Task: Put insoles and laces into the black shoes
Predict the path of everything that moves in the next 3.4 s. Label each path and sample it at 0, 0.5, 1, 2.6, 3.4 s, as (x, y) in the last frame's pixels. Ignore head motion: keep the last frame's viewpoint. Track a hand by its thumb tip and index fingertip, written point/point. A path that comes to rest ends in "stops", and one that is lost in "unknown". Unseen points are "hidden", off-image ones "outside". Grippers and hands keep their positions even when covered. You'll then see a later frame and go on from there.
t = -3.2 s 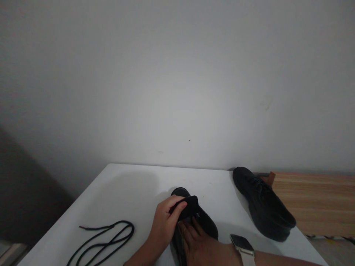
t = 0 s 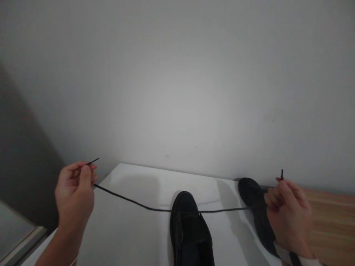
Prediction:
black shoelace: (183, 211) (184, 206) (184, 206) (195, 213) (194, 224)
left hand: (96, 166)/(88, 164) (149, 187)/(150, 188) (171, 217)/(173, 222) (184, 214)/(187, 221) (193, 202)/(195, 206)
right hand: (277, 181)/(280, 182) (231, 199)/(228, 196) (205, 214)/(206, 219) (199, 211)/(194, 214) (194, 205)/(196, 203)

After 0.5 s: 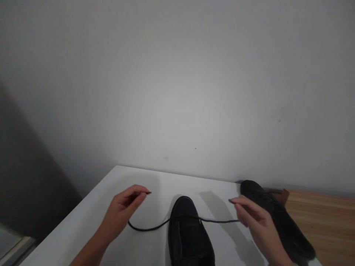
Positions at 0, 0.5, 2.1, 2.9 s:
black shoelace: (183, 218) (183, 215) (195, 225) (196, 245)
left hand: (145, 194)/(146, 195) (169, 227)/(171, 232) (183, 223)/(187, 232) (194, 212)/(196, 217)
right hand: (235, 206)/(231, 203) (207, 223)/(208, 228) (200, 220)/(194, 222) (195, 216)/(196, 213)

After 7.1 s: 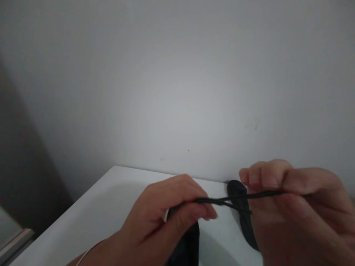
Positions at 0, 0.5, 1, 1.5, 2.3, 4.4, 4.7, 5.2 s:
black shoelace: (222, 201) (190, 207) (187, 208) (197, 212) (195, 211) (189, 214) (189, 216) (190, 216)
left hand: (207, 203)/(221, 227) (123, 171)/(131, 174) (130, 185)/(131, 185) (168, 213)/(171, 217) (171, 213)/(175, 215) (149, 171)/(149, 172) (176, 212)/(178, 208) (176, 223)/(173, 228)

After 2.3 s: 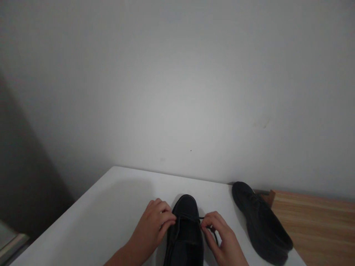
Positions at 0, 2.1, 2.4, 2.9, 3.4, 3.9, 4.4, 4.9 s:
black shoelace: (199, 219) (192, 230) (192, 226) (193, 226) (189, 226) (185, 224) (199, 239) (198, 253)
left hand: (172, 220)/(176, 223) (145, 178)/(146, 179) (178, 221)/(179, 216) (177, 234)/(173, 239) (186, 254)/outside outside (175, 239)/(173, 261) (198, 261)/outside

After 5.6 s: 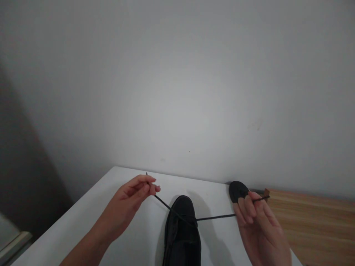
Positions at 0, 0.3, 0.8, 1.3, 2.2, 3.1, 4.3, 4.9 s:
black shoelace: (190, 221) (186, 220) (187, 221) (186, 221) (187, 221) (185, 222) (185, 220) (194, 235)
left hand: (150, 183)/(153, 182) (135, 180)/(134, 168) (163, 220)/(165, 224) (169, 225)/(174, 231) (177, 234)/(182, 237) (161, 198)/(161, 206) (175, 239)/(170, 254) (194, 237)/(190, 253)
right hand: (257, 200)/(247, 196) (254, 210)/(252, 204) (207, 232)/(206, 240) (202, 231)/(200, 237) (201, 237)/(191, 235) (227, 213)/(224, 218) (206, 255)/outside (200, 240)/(196, 259)

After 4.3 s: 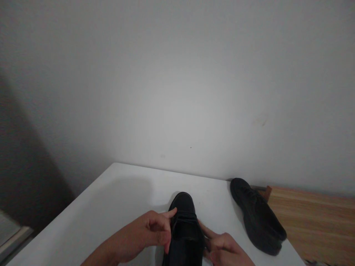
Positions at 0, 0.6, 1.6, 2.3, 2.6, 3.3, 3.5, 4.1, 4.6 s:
black shoelace: (185, 218) (195, 235) (190, 222) (186, 221) (186, 222) (186, 222) (186, 224) (188, 225) (190, 224)
left hand: (175, 239)/(170, 253) (195, 238)/(191, 254) (172, 206)/(176, 203) (163, 216)/(163, 221) (160, 227)/(163, 233) (168, 231)/(173, 238) (169, 229)/(176, 234) (175, 238)/(181, 246) (189, 216)/(191, 227)
right hand: (208, 254)/outside (201, 241)/(197, 260) (215, 218)/(209, 215) (220, 227)/(216, 228) (213, 235)/(211, 239) (206, 233)/(205, 238) (203, 237)/(202, 241) (200, 242)/(192, 240) (197, 226)/(194, 236)

